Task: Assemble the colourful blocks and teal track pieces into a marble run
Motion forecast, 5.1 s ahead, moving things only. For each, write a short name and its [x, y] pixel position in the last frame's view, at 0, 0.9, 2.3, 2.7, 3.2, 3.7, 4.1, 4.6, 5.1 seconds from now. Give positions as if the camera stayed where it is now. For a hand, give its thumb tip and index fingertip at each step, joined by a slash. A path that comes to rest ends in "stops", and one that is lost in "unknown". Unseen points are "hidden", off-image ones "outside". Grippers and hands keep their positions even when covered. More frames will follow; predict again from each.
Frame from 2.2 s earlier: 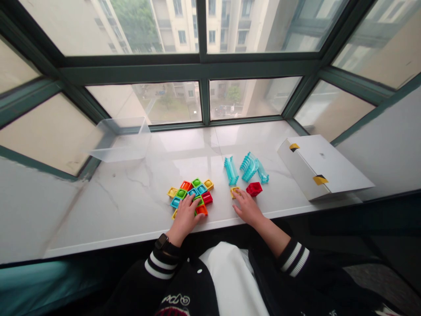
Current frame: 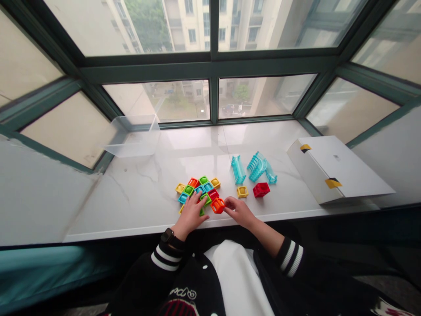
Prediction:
orange block: [218, 205] [218, 204] [229, 204] [259, 205] [264, 205] stops
left hand: [206, 216]/[208, 197] [214, 200]/[215, 198] [224, 206]/[220, 200] [210, 199]/[208, 196] [205, 199]/[204, 196] [204, 199]/[203, 197] stops
right hand: [223, 208]/[225, 208] [222, 212]/[222, 195] [226, 213]/[227, 191] [255, 210]/[258, 196] [260, 208]/[263, 197] [261, 209]/[264, 196] [269, 201]/[272, 190] [268, 194]/[267, 182] [265, 196]/[261, 186]

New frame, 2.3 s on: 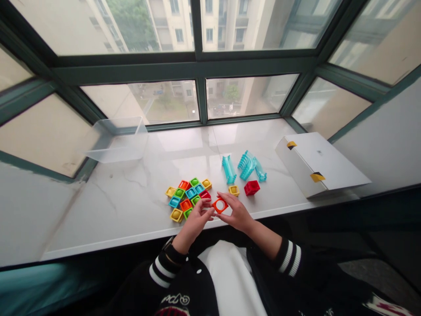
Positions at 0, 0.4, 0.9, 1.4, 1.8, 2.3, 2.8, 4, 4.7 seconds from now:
orange block: [220, 205] [250, 203] [256, 203] stops
left hand: [214, 207]/[212, 202] [201, 202]/[199, 199] [196, 202]/[195, 199] [194, 202]/[194, 200] [193, 202]/[193, 199] [192, 203]/[192, 200] [192, 202]/[191, 200] [191, 203]/[191, 201] [183, 201]/[183, 199]
right hand: [217, 214]/[217, 193] [246, 209]/[248, 195] [252, 206]/[254, 195] [252, 207]/[255, 194] [260, 199]/[262, 188] [258, 192]/[257, 180] [256, 194]/[252, 184] [256, 192]/[251, 185] [270, 188]/[265, 182]

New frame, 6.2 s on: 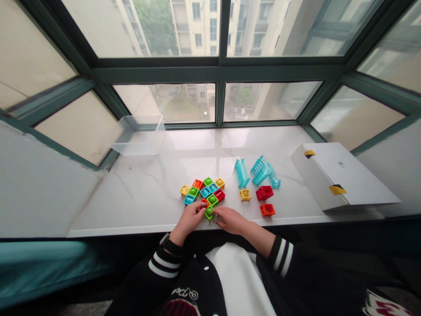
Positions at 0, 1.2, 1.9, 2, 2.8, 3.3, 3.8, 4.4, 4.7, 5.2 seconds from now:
green block: [209, 213] [218, 213] [230, 201] [230, 203] [230, 204] [231, 204] [246, 205] [248, 209] stops
left hand: [205, 208]/[209, 206] [205, 208]/[207, 205] [224, 207]/[223, 198] [226, 208]/[224, 198] [229, 209]/[225, 197] [229, 207]/[226, 198] [234, 212]/[231, 202] [231, 211]/[229, 204] [229, 209]/[227, 204] [225, 207]/[223, 202]
right hand: [217, 223]/[210, 216] [220, 218]/[222, 213] [234, 209]/[232, 193] [233, 211]/[231, 195] [233, 213]/[233, 198] [236, 212]/[235, 196] [252, 212]/[247, 199] [254, 214]/[249, 204] stops

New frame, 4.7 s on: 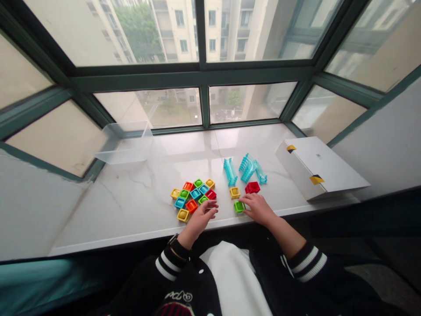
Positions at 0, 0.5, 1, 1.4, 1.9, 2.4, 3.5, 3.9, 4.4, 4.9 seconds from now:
yellow block: [183, 215] [183, 215] [183, 215] [183, 215] [183, 215] [183, 215] [188, 215] [189, 216] [195, 211] [215, 209]
left hand: [218, 208]/[217, 203] [215, 207]/[213, 202] [214, 208]/[212, 203] [210, 206]/[209, 202] [188, 202]/[187, 197] [186, 217]/[184, 209] [188, 215]/[195, 211] [185, 211]/[192, 206] [192, 202]/[198, 200] [211, 205]/[213, 199]
right hand: [244, 210]/[238, 201] [244, 211]/[238, 201] [244, 211]/[238, 201] [240, 206]/[235, 199] [231, 207]/[226, 204] [224, 212]/[218, 209] [224, 217]/[219, 214] [224, 217]/[219, 214] [223, 216]/[217, 213] [217, 219]/[214, 201]

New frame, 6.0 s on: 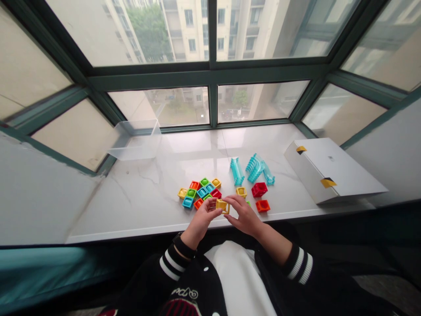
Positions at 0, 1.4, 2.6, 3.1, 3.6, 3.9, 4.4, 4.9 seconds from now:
yellow block: [222, 207] [242, 190] stops
left hand: [222, 209]/[219, 200] [237, 198]/[238, 185] [239, 197]/[237, 190] [240, 196]/[237, 190] [241, 197]/[237, 190] [241, 197]/[237, 190] [214, 189]/[213, 179] [189, 208]/[187, 199]
right hand: [226, 214]/[222, 198] [250, 192]/[245, 183] [244, 191]/[239, 186] [245, 192]/[239, 186] [244, 192]/[239, 187] [244, 192]/[239, 187] [245, 191]/[239, 185] [241, 192]/[237, 184]

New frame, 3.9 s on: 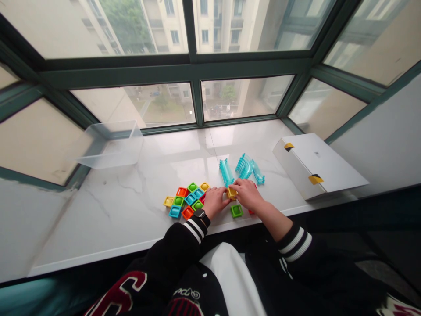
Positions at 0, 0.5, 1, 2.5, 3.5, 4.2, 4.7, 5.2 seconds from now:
blue block: [175, 212] [175, 212] [175, 212] [178, 217] [181, 215] [211, 211] [224, 212] [271, 191]
left hand: [232, 200]/[228, 193] [202, 197]/[201, 186] [176, 219]/[174, 209] [178, 222]/[179, 205] [178, 212]/[184, 208] [208, 214]/[208, 201] [213, 218]/[211, 206] [198, 211]/[197, 201]
right hand: [234, 195]/[230, 190] [236, 194]/[229, 188] [231, 196]/[227, 188] [205, 226]/[197, 211] [204, 226]/[195, 211] [216, 219]/[210, 205] [226, 218]/[220, 204] [272, 197]/[272, 182]

